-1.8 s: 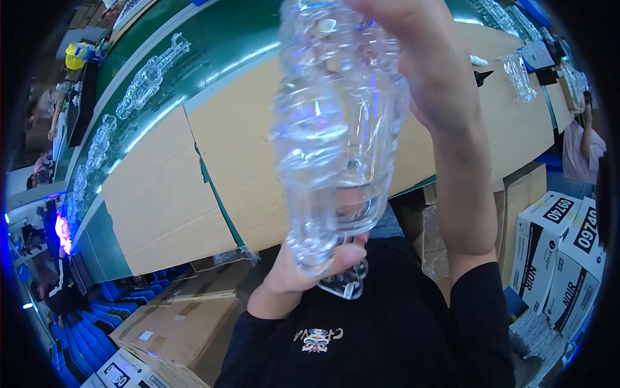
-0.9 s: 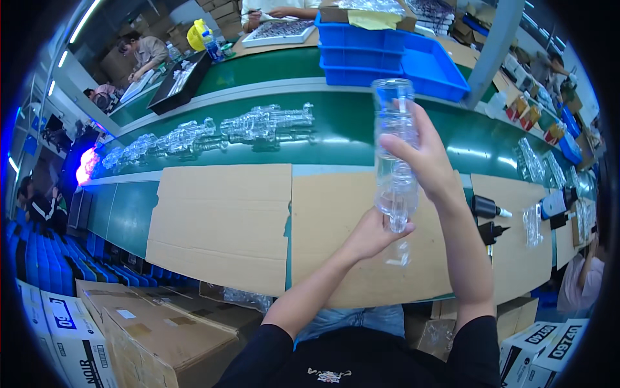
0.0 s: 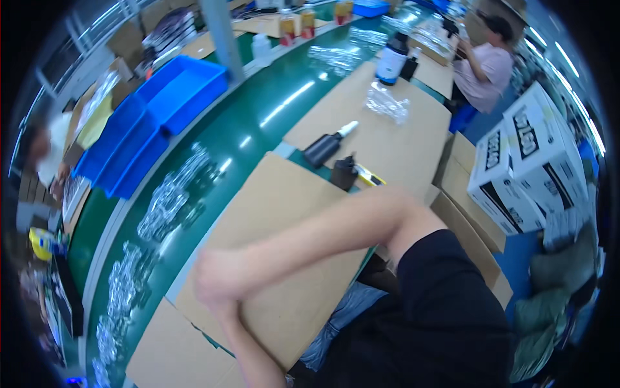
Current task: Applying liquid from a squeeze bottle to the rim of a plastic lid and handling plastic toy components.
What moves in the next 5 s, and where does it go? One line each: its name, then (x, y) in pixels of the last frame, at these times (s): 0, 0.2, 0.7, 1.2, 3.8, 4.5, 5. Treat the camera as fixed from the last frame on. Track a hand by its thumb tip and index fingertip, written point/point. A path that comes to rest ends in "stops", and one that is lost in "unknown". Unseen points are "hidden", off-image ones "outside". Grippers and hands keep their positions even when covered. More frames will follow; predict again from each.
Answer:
clear plastic toy legs with round rim: (386, 105) (386, 105) (368, 168) (308, 315) (348, 350) (340, 354) (334, 355)
black squeeze bottle with black nozzle: (343, 174) (343, 174) (343, 174) (343, 174) hidden (315, 317) (322, 310)
left hand: (223, 275)/(219, 270) (213, 280)/(208, 273) (330, 285)/(301, 259) (331, 323)/(294, 297) (347, 347)/(339, 326) (346, 349)/(337, 328) (348, 347)/(334, 329)
right hand: (218, 278)/(217, 275) (353, 138)/(347, 119) (383, 193)/(389, 166) (359, 165)/(340, 167) unknown

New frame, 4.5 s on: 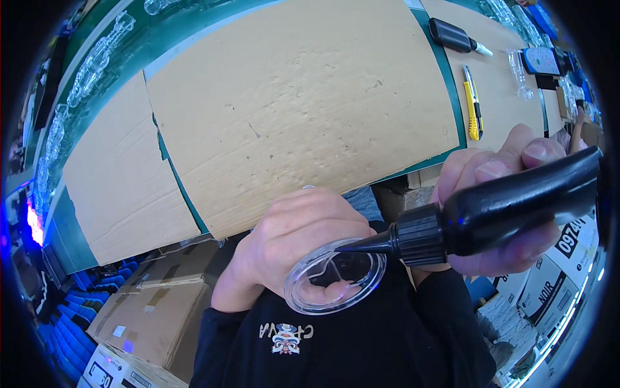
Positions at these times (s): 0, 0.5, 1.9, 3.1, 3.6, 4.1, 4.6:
clear plastic toy legs with round rim: (332, 272) (328, 270) (316, 272) (336, 267) (336, 263) (339, 257) (352, 249)
black squeeze bottle with black nozzle: (494, 213) (490, 212) (492, 232) (494, 213) (504, 222) (511, 226) (517, 223)
left hand: (359, 277)/(370, 234) (362, 276)/(367, 234) (354, 278)/(359, 238) (366, 279)/(371, 239) (370, 274)/(371, 232) (377, 269)/(375, 224) (390, 266)/(386, 213)
right hand: (534, 252)/(532, 134) (525, 250)/(532, 145) (519, 263)/(543, 178) (524, 236)/(534, 155) (523, 263)/(545, 179) (529, 282)/(554, 201) (539, 266)/(558, 180)

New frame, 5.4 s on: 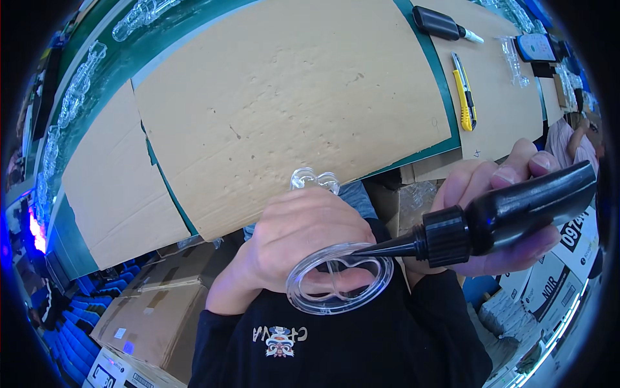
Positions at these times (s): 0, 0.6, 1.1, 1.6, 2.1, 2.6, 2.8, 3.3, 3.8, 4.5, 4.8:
clear plastic toy legs with round rim: (336, 272) (335, 278) (334, 277) (337, 279) (337, 281) (293, 263) (288, 260) (293, 255) (295, 252) (263, 186) (294, 166)
black squeeze bottle with black nozzle: (504, 215) (502, 224) (506, 225) (518, 234) (527, 242) (496, 239) (493, 242) (504, 246) (505, 252) (472, 138) (459, 124)
left hand: (376, 263)/(369, 240) (377, 270)/(370, 248) (380, 271)/(372, 247) (385, 276)/(378, 250) (386, 278)/(378, 250) (346, 268)/(328, 233) (342, 267)/(323, 231) (351, 261)/(329, 220) (349, 259)/(325, 215) (291, 203)/(291, 168) (294, 183)/(300, 147)
right hand: (548, 246)/(550, 144) (551, 236)/(551, 144) (549, 243)/(553, 153) (551, 261)/(560, 172) (553, 283)/(570, 189) (514, 301)/(543, 195) (512, 307)/(540, 201) (523, 303)/(545, 205) (522, 304)/(548, 213) (481, 140)/(474, 112) (476, 122)/(455, 97)

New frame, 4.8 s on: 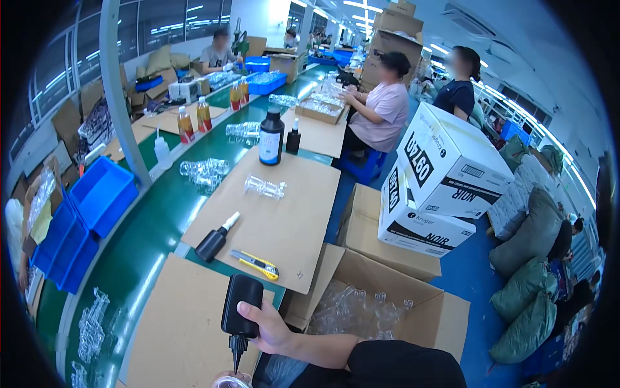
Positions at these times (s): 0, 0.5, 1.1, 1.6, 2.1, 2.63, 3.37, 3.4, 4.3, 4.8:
clear plastic toy legs with round rim: (232, 382) outside outside outside outside outside outside outside outside outside
black squeeze bottle with black nozzle: (241, 310) (243, 319) (233, 352) (241, 349) (242, 350) (243, 350) (243, 350) (243, 350) (245, 354) (253, 353)
left hand: outside/(223, 373) outside/(231, 380) outside/(254, 386) outside/(252, 386) unknown
right hand: (238, 307)/(233, 297) (242, 315)/(231, 301) (254, 334)/(232, 304) (265, 332)/(240, 299) (260, 335)/(243, 296) (261, 338)/(245, 297) (262, 333)/(241, 297) (262, 333)/(241, 297) (263, 330)/(236, 301) (272, 325)/(243, 301)

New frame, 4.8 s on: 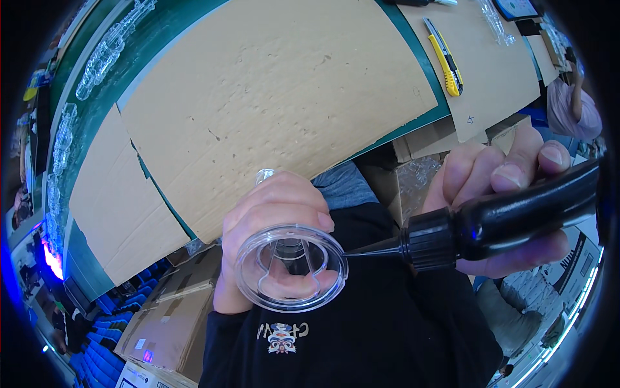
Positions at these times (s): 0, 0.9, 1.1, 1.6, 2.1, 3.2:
clear plastic toy legs with round rim: (291, 263) (284, 260) (282, 258) (253, 206) (260, 142) (312, 100)
black squeeze bottle with black nozzle: (499, 222) (495, 245) (491, 246) (451, 71) (410, 18) (417, 31)
left hand: (343, 269)/(332, 224) (335, 269)/(320, 217) (332, 267)/(316, 213) (299, 228)/(269, 165) (295, 163)/(274, 111) (328, 103)/(302, 71)
right hand: (553, 209)/(535, 108) (545, 213)/(525, 114) (543, 213)/(520, 112) (463, 70)/(450, 53) (422, 24)/(400, 19) outside

